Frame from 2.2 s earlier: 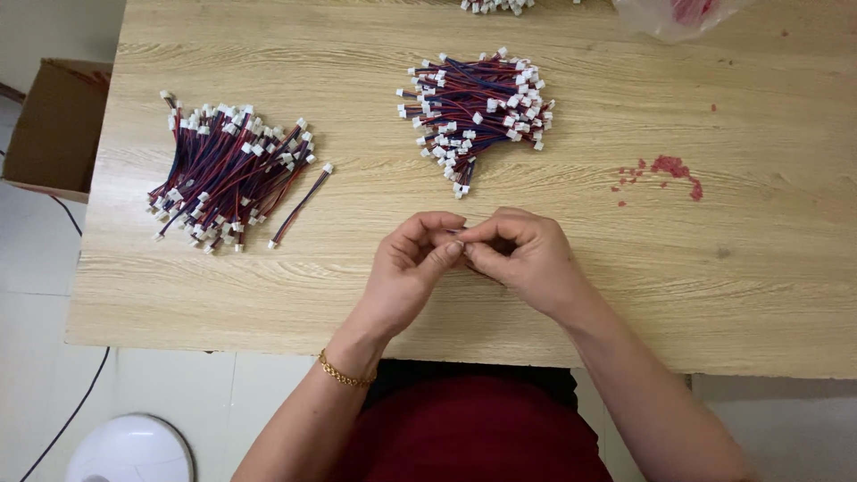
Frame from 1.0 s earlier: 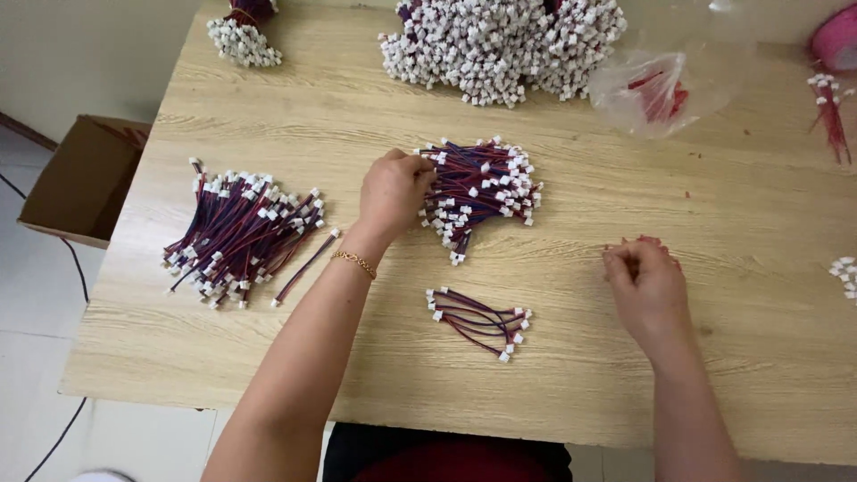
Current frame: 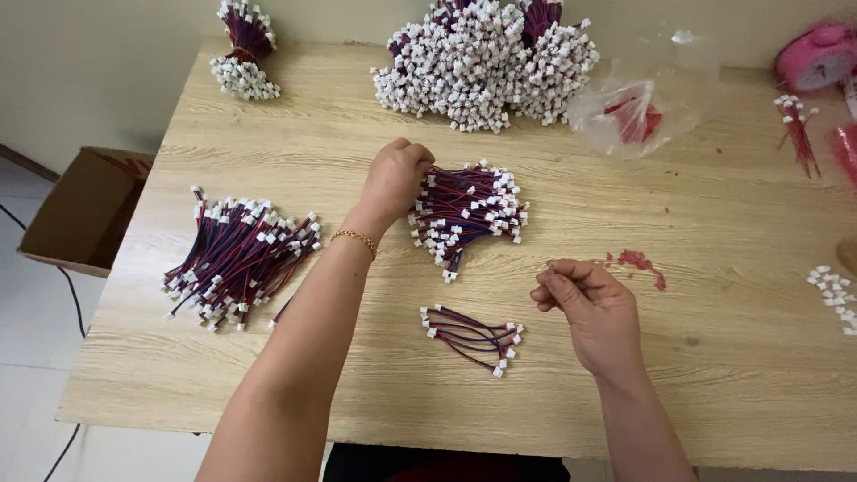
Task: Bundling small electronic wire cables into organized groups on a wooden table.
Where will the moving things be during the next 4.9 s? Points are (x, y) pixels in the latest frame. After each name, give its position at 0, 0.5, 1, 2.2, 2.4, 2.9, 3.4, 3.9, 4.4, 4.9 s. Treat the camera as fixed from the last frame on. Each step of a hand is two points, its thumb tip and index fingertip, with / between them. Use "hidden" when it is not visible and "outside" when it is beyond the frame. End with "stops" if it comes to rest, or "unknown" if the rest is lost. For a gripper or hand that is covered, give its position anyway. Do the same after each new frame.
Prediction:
red and blue cable with white connectors: (442, 170) (469, 259) (461, 315) (467, 312) (466, 309) (471, 356) (473, 394) (472, 376) (469, 349) (461, 336)
left hand: (428, 163)/(430, 161) (447, 267)/(447, 246) (449, 315)/(446, 289) (437, 306)/(444, 298) (428, 306)/(438, 298) (438, 342)/(447, 331) (441, 382)/(438, 359) (444, 367)/(438, 345) (455, 351)/(449, 331) (456, 341)/(451, 317)
right hand: (552, 278)/(552, 267) (468, 294)/(474, 288) (452, 323)/(451, 315) (489, 297)/(483, 295) (501, 299)/(500, 285) (488, 387)/(483, 370) (489, 424)/(489, 404) (465, 388)/(468, 381) (462, 352)/(464, 343) (453, 342)/(458, 335)

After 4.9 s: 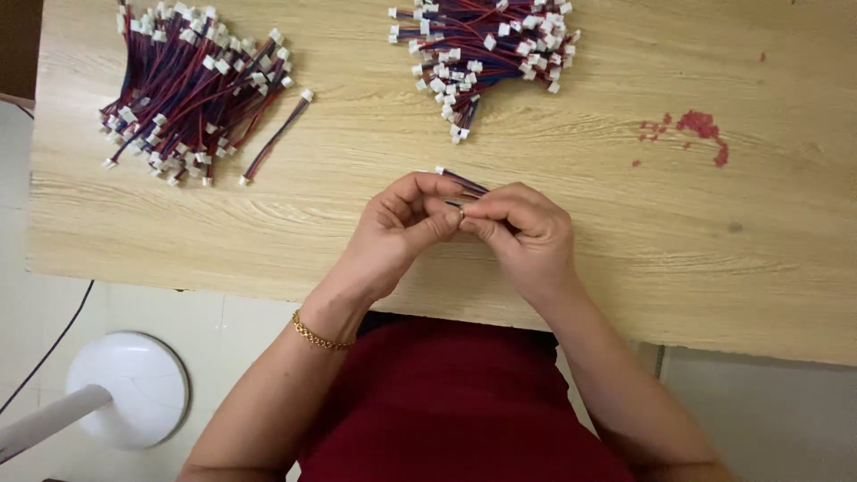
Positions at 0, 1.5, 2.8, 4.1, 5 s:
small bundle of red and blue cables: (466, 186) (466, 186) (477, 199) (470, 243) (506, 273)
red and blue cable with white connectors: (471, 212) (476, 190) hidden hidden hidden
left hand: (464, 217)/(461, 187) (413, 181)/(414, 162) (422, 78)/(423, 45) (446, 247)/(450, 217) (475, 262)/(461, 261)
right hand: (461, 218)/(467, 209) (502, 210)/(491, 200) (472, 236)/(503, 181) (483, 268)/(498, 238) (515, 283)/(542, 277)

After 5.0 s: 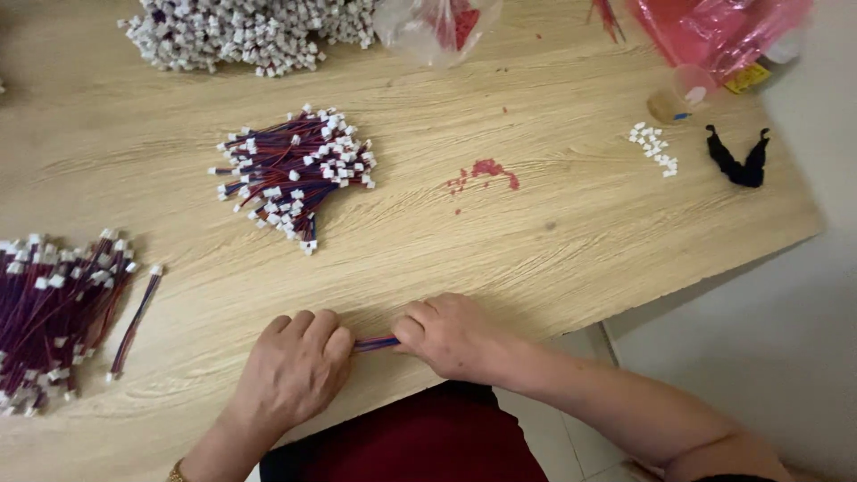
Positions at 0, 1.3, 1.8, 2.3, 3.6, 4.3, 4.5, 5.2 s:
small bundle of red and blue cables: (376, 344) (588, 167) stops
red and blue cable with white connectors: hidden hidden hidden hidden (239, 166) (342, 246) (345, 257) (353, 274)
pile of tiny red pieces: (486, 170) (475, 169) (472, 184) (466, 179) (457, 187) stops
right hand: (392, 348)/(411, 332) (471, 128)/(496, 99) (488, 172)/(478, 155) (471, 219)/(459, 209) (425, 231)/(427, 212) (299, 282)/(292, 277) (303, 284)/(294, 281) (308, 298)/(305, 293)

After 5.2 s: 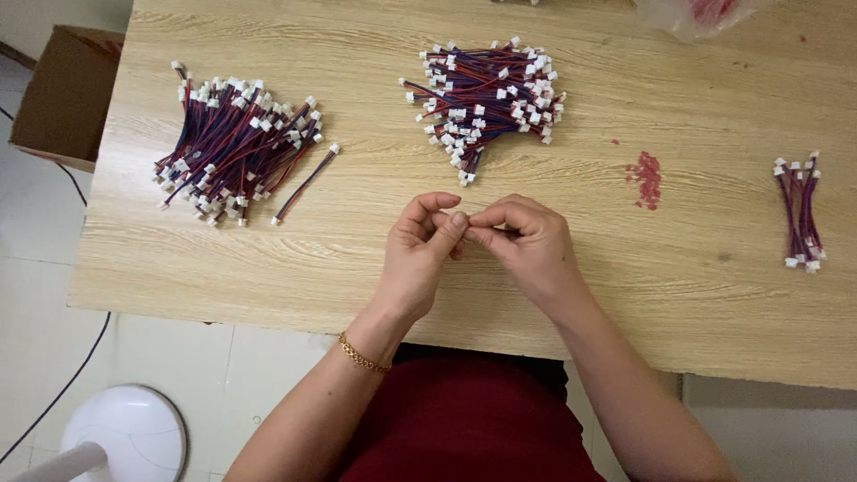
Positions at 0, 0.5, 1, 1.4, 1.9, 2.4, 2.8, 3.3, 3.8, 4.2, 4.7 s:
red and blue cable with white connectors: (498, 225) (496, 232) (483, 247) stops
red and blue cable with white connectors: hidden hidden (434, 96) (429, 85) (469, 170) (496, 198) (497, 210) (494, 223) (490, 228) (494, 233) (484, 234)
left hand: (459, 216)/(453, 203) (458, 224)/(454, 209) (408, 99)/(411, 76) (404, 83)/(401, 74) (431, 196)/(429, 183) (445, 201)/(445, 186) (455, 212)/(445, 187) (457, 220)/(454, 195) (459, 225)/(457, 200) (450, 225)/(455, 215) (409, 130)/(408, 109)
right hand: (466, 229)/(467, 223) (471, 236)/(467, 224) (520, 213)/(515, 201) (631, 158)/(637, 149) (617, 136)/(618, 145) (478, 220)/(475, 201) (470, 211)/(467, 204) (466, 225)/(467, 216) (472, 229)/(468, 214) (566, 192)/(564, 184) (627, 171)/(639, 172)

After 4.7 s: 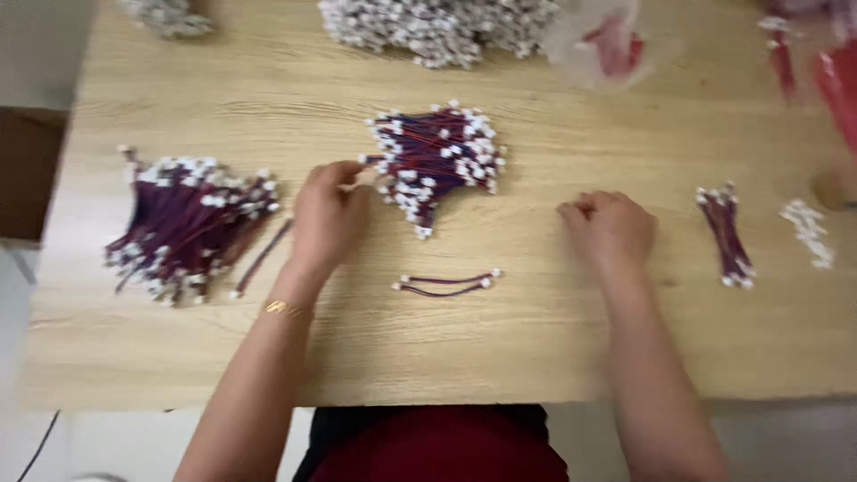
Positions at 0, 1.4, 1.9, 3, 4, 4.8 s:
red and blue cable with white connectors: (388, 159) (450, 231) (452, 250) (455, 275) (437, 245) (437, 245)
left hand: (361, 191)/(358, 171) (403, 251)/(405, 237) (414, 270)/(402, 243) (424, 285)/(424, 255) (382, 170)/(381, 155) (381, 171)/(385, 157)
right hand: (568, 208)/(579, 208) (454, 269)/(451, 251) (417, 275)/(412, 269) (434, 284)/(427, 274) (572, 210)/(581, 215) (505, 238)/(507, 220)

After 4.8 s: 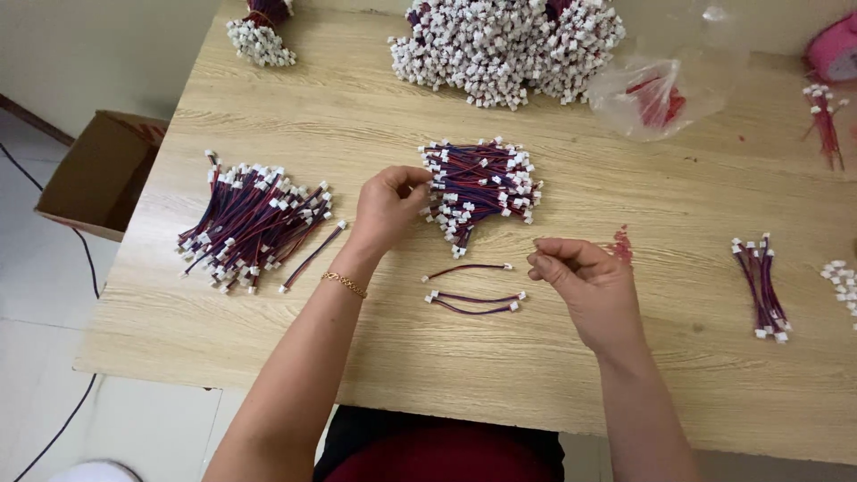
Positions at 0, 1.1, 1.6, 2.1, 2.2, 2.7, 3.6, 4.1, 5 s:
red and blue cable with white connectors: (453, 183) (484, 267) (484, 273) (487, 275) (487, 275) (489, 297) (471, 289) stops
red and blue cable with white connectors: hidden hidden hidden hidden hidden hidden (435, 178) (441, 180) (496, 253)
left hand: (426, 191)/(430, 179) (463, 267)/(456, 244) (459, 269)/(452, 246) (459, 275)/(452, 252) (458, 276)/(451, 254) (462, 297)/(457, 271) (413, 181)/(417, 169) (414, 185)/(413, 179) (441, 264)/(445, 252)
right hand: (536, 260)/(539, 245) (463, 270)/(462, 257) (461, 276)/(464, 268) (463, 279)/(463, 269) (461, 280)/(462, 270) (469, 299)/(465, 287) (613, 274)/(616, 281) (587, 271)/(596, 265) (465, 279)/(466, 259)

